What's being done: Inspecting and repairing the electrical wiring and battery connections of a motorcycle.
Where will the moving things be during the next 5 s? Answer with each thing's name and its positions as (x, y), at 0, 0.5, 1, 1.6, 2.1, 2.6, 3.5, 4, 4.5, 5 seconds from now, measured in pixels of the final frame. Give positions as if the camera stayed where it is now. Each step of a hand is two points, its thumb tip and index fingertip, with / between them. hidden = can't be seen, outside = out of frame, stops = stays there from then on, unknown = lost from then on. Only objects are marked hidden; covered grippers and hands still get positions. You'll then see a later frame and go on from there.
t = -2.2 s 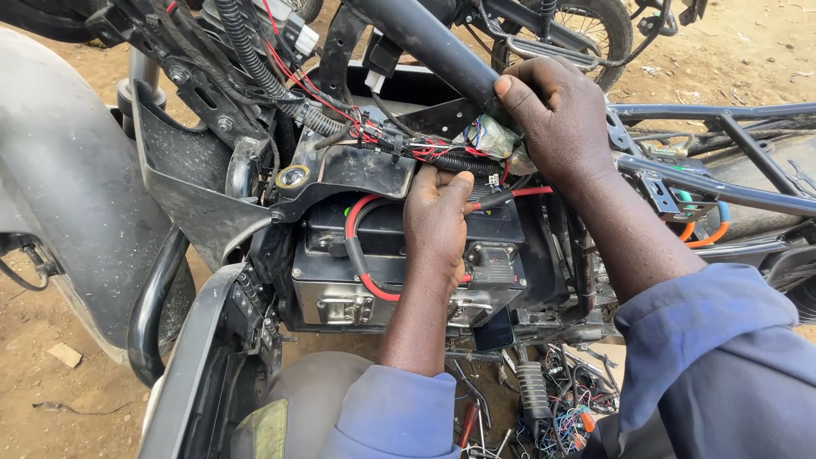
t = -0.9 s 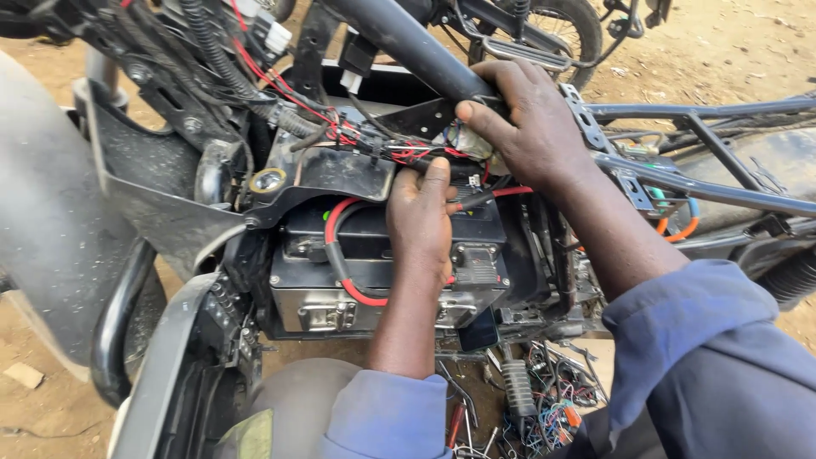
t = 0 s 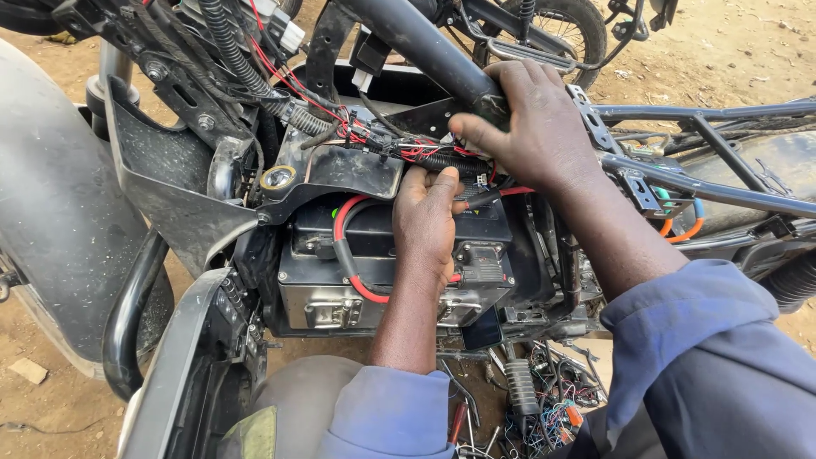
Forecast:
left hand: (449, 172)/(455, 170) (455, 181)/(454, 177) (472, 174)/(449, 183) (479, 179)/(453, 175) (477, 180)/(454, 174) (472, 175)/(455, 173) (471, 154)/(462, 174) (471, 152)/(452, 172) (470, 152)/(456, 167) (475, 171)/(465, 177)
right hand: (453, 123)/(486, 77) (500, 184)/(506, 70) (496, 186)/(506, 76) (510, 173)/(504, 78) (499, 182)/(506, 81) (499, 178)/(507, 84) (490, 180)/(511, 85) (489, 179)/(511, 84) (494, 179)/(511, 87) (520, 230)/(532, 148)

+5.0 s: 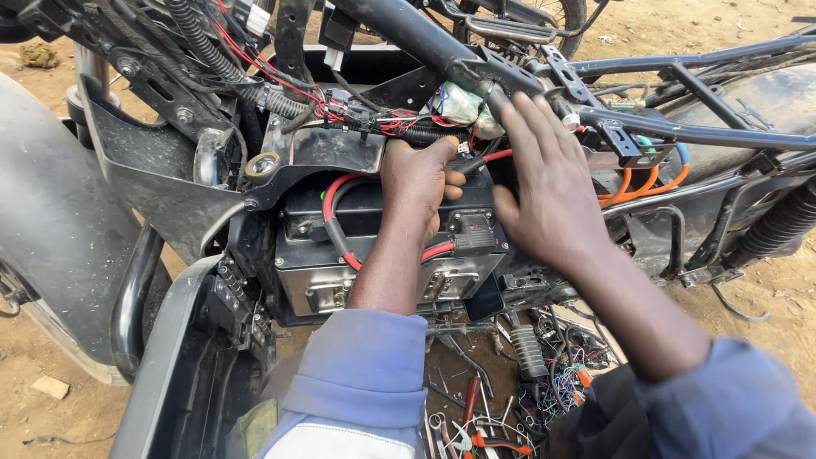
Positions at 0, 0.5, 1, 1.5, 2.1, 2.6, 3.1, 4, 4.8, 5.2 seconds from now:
left hand: (455, 137)/(447, 146) (464, 152)/(441, 152) (452, 153)/(444, 153) (456, 156)/(426, 146) (445, 158)/(420, 143) (441, 161)/(418, 145) (452, 158)/(426, 137) (437, 162)/(413, 143) (468, 153)/(458, 152) (431, 146)/(424, 143)
right hand: (505, 191)/(507, 106) (515, 233)/(521, 172) (501, 218)/(494, 197) (472, 162)/(475, 150) (476, 158)/(474, 158) (478, 157)/(476, 159) (473, 162)/(474, 160) (476, 161)/(471, 160) (599, 172)/(594, 166) (541, 210)/(565, 200)

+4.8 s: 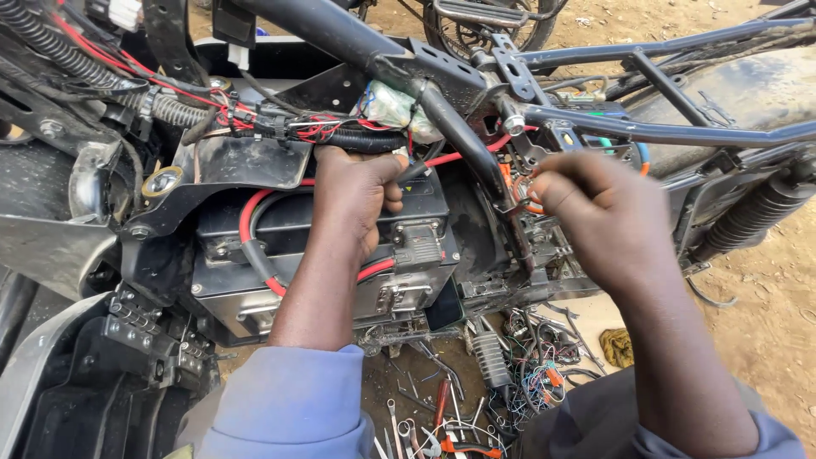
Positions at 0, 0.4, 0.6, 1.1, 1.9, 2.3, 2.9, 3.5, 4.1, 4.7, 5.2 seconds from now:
left hand: (403, 161)/(392, 160) (363, 153)/(359, 148) (342, 140)/(365, 155) (347, 150)/(363, 155) (347, 148)/(362, 152) (346, 151)/(361, 152) (358, 154)/(362, 161) (414, 192)/(411, 189) (493, 205)/(476, 159) (458, 204)/(424, 171) (256, 252)/(227, 243)
right hand: (540, 183)/(536, 176) (486, 222)/(513, 209) (487, 218)/(512, 214) (487, 218)/(515, 217) (500, 230)/(518, 229) (511, 257)/(513, 263) (538, 378)/(554, 377) (521, 250)/(515, 213) (498, 240)/(504, 160) (496, 235)/(485, 156) (487, 225)/(484, 160)

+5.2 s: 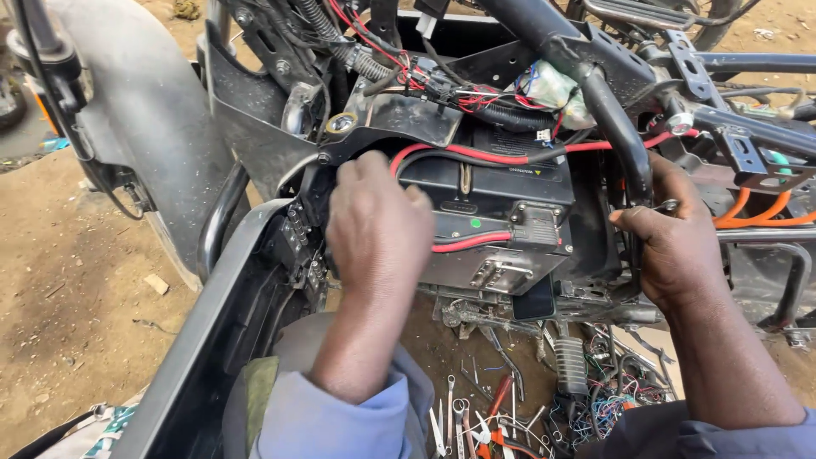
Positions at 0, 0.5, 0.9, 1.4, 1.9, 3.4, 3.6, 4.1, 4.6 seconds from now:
red and black battery cable: (400, 158) (411, 162) (420, 170) (417, 168) (406, 151) (413, 150) stops
left hand: (403, 192)/(384, 179) (414, 228)/(393, 197) (405, 228)/(399, 202) (410, 226)/(403, 212) (405, 212)/(405, 184) (416, 216)/(407, 153) (421, 215)/(407, 151) (414, 213)/(404, 149) (413, 213)/(407, 154)
right hand: (618, 218)/(630, 155) (612, 217)/(632, 159) (615, 216)/(639, 157) (616, 217)/(639, 157) (615, 217)/(636, 154) (471, 218)/(490, 164) (471, 219)/(488, 164) (471, 218)/(487, 163) (488, 238)/(497, 179)

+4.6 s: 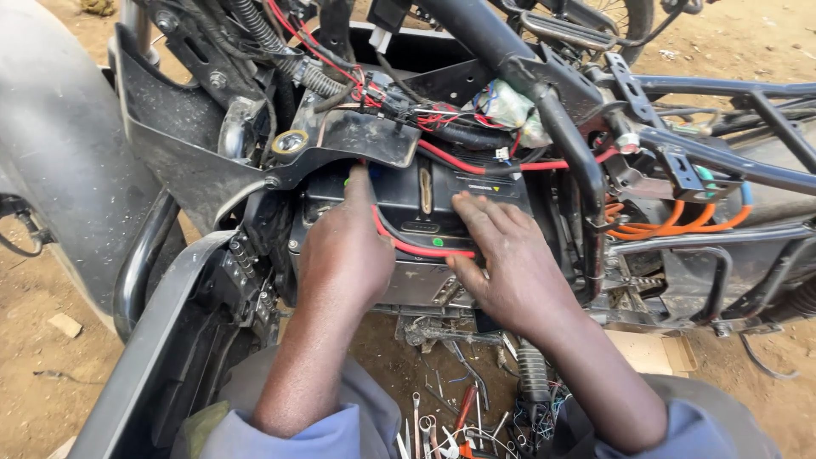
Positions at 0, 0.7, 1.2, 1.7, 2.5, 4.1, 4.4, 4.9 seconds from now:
red and black battery cable: (365, 166) (364, 167) (361, 166) (360, 165) (359, 164) (401, 202) stops
left hand: (370, 239)/(360, 175) (376, 241)/(352, 178) (370, 246)/(352, 171) (380, 227)/(363, 183) (374, 238)/(352, 172) (602, 152)/(616, 176) (731, 79)/(725, 85) outside
right hand: (450, 260)/(456, 199) (514, 294)/(539, 225) (475, 308)/(487, 225) (393, 276)/(370, 174) (539, 211)/(550, 147) (600, 175)/(582, 201) (729, 72)/(704, 73) (653, 65)/(661, 94)

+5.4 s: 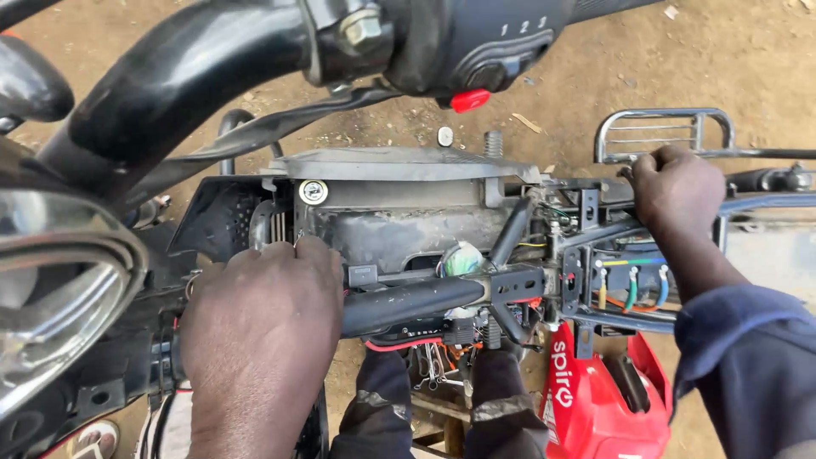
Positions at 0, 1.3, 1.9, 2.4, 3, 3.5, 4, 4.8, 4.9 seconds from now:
left hand: (303, 276)/(297, 296) (336, 236)/(315, 286) (488, 225)/(501, 213) (572, 194)/(580, 200) (572, 197)/(583, 202) (567, 225)/(573, 209) (594, 183)/(588, 172) (635, 189)/(613, 186) (661, 180)/(615, 190)
right hand: (651, 158)/(646, 179) (649, 153)/(647, 178) (653, 150)/(645, 168) (656, 152)/(647, 161) (647, 154)/(640, 166) (652, 154)/(646, 167) (656, 151)/(647, 161) (710, 155)/(705, 150) (764, 198)/(782, 177)

